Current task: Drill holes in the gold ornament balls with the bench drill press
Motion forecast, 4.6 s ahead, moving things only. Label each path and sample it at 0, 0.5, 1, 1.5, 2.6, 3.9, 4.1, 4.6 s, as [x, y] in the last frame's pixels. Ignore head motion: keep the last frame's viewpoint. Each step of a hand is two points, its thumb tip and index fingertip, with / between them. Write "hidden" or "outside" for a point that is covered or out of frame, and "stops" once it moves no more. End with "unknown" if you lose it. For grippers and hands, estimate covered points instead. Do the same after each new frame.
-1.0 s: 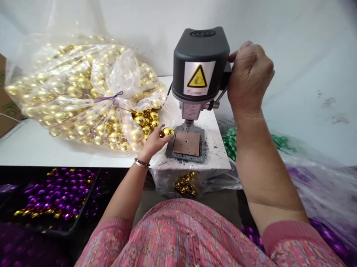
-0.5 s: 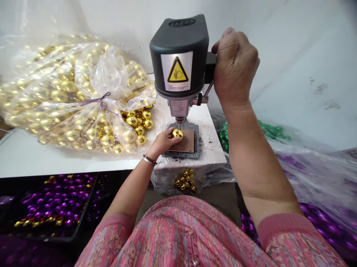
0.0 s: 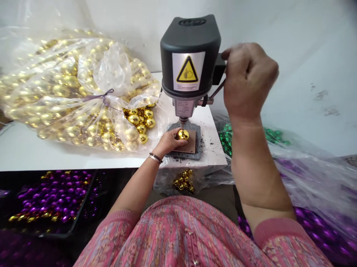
gold ornament ball: [150, 123] [150, 123] [150, 123] [150, 123] [175, 133] [183, 136] stops
drill press lever with red knob: [220, 87] [211, 114] [210, 116] [219, 90] [220, 83] [215, 106] [214, 110] [212, 117]
left hand: [186, 142]/[184, 130] [187, 142]/[185, 131] [187, 142]/[185, 132] [187, 145]/[185, 133] [177, 136]/[177, 130] [185, 143]/[181, 129] stops
right hand: [241, 52]/[220, 62] [219, 128]/[214, 104] [215, 133]/[212, 113] [240, 59]/[223, 67] [233, 42]/[216, 53] unknown

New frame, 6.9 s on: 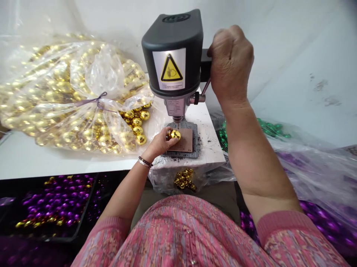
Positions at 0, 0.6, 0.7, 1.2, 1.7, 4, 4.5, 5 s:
gold ornament ball: hidden hidden hidden hidden hidden [164, 144] [168, 145] [172, 138]
drill press lever with red knob: [207, 86] [208, 84] [209, 83] [203, 110] [201, 114] hidden [209, 81] hidden
left hand: [177, 139]/[174, 130] [183, 141]/[179, 127] [183, 141]/[179, 127] [183, 141]/[181, 128] [183, 141]/[182, 130] [170, 150]/[164, 134] [173, 149]/[168, 136] [177, 141]/[172, 133]
right hand: [220, 31]/[219, 51] [217, 32]/[221, 51] [219, 37]/[224, 58] [206, 125]/[203, 125] [204, 134]/[201, 128] unknown

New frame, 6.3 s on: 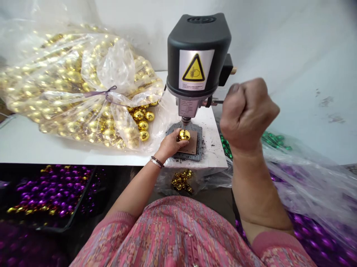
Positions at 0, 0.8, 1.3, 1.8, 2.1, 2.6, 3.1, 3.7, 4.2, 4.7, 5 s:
gold ornament ball: [184, 136] [185, 136] [183, 138] [180, 167] hidden hidden hidden hidden hidden hidden hidden
gold ornament ball: [143, 136] [143, 136] [143, 136] [143, 136] [151, 136] [166, 138] [177, 134] [185, 135] stops
drill press lever with red knob: [221, 102] [214, 116] [224, 94] [224, 89] [224, 89] [225, 89] [225, 90] [225, 90] [215, 115] [211, 118] [222, 97]
left hand: [187, 141]/[183, 130] [187, 142]/[184, 131] [186, 145]/[184, 132] [172, 151]/[172, 139] [144, 136]/[145, 130] [163, 136]/[165, 128] [181, 137]/[180, 132] [187, 142]/[184, 128] stops
right hand: [238, 85]/[235, 104] [212, 134]/[210, 129] [250, 63]/[233, 88] [258, 42]/[237, 72] [259, 42]/[238, 71] [258, 41]/[237, 70] [258, 41]/[239, 67] [247, 45]/[239, 72] [217, 129]/[211, 127] [212, 137]/[207, 131] [251, 75]/[231, 96]

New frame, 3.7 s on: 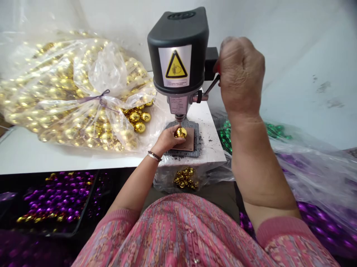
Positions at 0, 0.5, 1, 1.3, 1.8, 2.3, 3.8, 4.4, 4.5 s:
gold ornament ball: [140, 128] [140, 128] [140, 128] [140, 128] [146, 128] [153, 128] [181, 133] stops
drill press lever with red knob: [213, 85] [206, 110] [203, 113] [210, 91] [211, 86] [211, 86] [212, 83] [206, 108] [205, 107]
left hand: [184, 139]/[181, 126] [185, 139]/[181, 126] [185, 140]/[182, 127] [185, 141]/[181, 128] [146, 129]/[146, 123] [156, 129]/[154, 124] [184, 141]/[181, 127] stops
right hand: [228, 37]/[224, 65] [209, 123]/[204, 122] [205, 132]/[200, 126] [234, 67]/[218, 89] [240, 39]/[221, 69] [238, 39]/[224, 68] [225, 46]/[223, 66] [210, 113]/[207, 100] [210, 117]/[213, 93]

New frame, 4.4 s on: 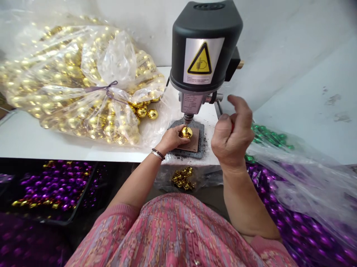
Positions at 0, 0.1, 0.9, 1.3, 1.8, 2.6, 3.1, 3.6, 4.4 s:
gold ornament ball: [187, 133] [187, 133] [186, 133] [181, 161] hidden hidden hidden hidden hidden
gold ornament ball: hidden hidden [153, 126] [153, 126] [156, 125] [182, 130] [186, 133] stops
drill press lever with red knob: [220, 109] [220, 109] [224, 102] [230, 88] [230, 87] [229, 80] [230, 87] [218, 113] [227, 96]
left hand: [189, 141]/[187, 126] [189, 141]/[187, 125] [189, 141]/[186, 126] [180, 150]/[181, 137] [160, 128]/[154, 123] [186, 134]/[182, 129] [189, 139]/[184, 126] stops
right hand: [225, 115]/[223, 101] [223, 119]/[230, 95] [239, 94]/[223, 88] [263, 44]/[229, 65] [264, 36]/[233, 68] [255, 24]/[230, 53] [253, 47]/[228, 59] [222, 127]/[226, 102] [253, 81]/[229, 74]

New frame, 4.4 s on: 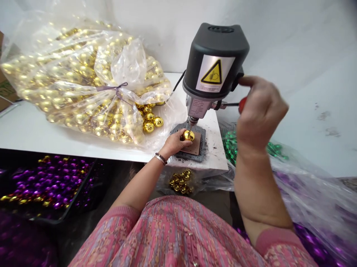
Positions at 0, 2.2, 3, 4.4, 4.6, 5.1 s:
gold ornament ball: [158, 122] [189, 135] [189, 136] hidden hidden hidden
gold ornament ball: hidden hidden hidden hidden [155, 126] [165, 132]
drill press lever with red knob: [232, 105] [234, 91] [225, 116] [234, 97] stops
left hand: [191, 143]/[188, 132] [191, 140]/[190, 133] [191, 143]/[190, 130] [153, 126]/[153, 120] [157, 130]/[155, 124] [168, 131]/[167, 128]
right hand: [256, 94]/[235, 86] [268, 42]/[237, 68] [229, 129]/[222, 109] [267, 63]/[236, 72] [269, 64]/[235, 75] [271, 67]/[234, 79]

